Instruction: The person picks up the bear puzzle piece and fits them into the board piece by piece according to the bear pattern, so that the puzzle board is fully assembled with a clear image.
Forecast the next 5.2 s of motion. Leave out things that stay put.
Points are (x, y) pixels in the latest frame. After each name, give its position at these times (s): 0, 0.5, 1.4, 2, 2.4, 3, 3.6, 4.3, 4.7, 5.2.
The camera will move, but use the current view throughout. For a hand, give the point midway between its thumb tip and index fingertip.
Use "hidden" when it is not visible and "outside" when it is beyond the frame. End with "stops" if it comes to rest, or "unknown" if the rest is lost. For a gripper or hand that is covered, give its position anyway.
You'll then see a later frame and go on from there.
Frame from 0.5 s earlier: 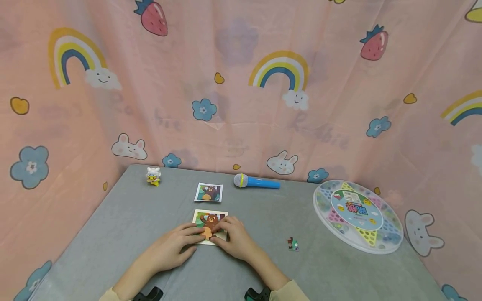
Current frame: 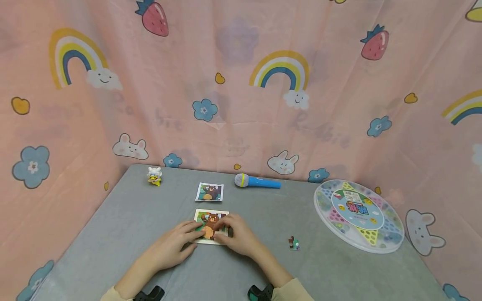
teal and brown puzzle piece: (294, 243) (294, 243) (294, 243) (294, 244) (294, 244) (290, 237) (253, 225) (225, 231) (221, 234) (221, 235)
right hand: (221, 231) (244, 223) (299, 238) (301, 244) (301, 243) (296, 237) (260, 225) (234, 231) (230, 235) (229, 235)

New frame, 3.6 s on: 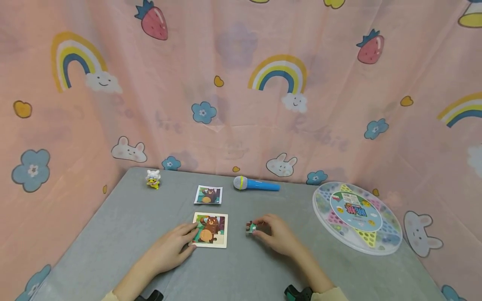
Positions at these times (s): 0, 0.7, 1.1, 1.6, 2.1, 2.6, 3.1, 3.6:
teal and brown puzzle piece: (252, 227) (224, 233) (220, 237) stops
left hand: (206, 236) (206, 236) (205, 236) (218, 244) (224, 252) (223, 250) stops
right hand: (259, 227) (233, 233) (229, 237) stops

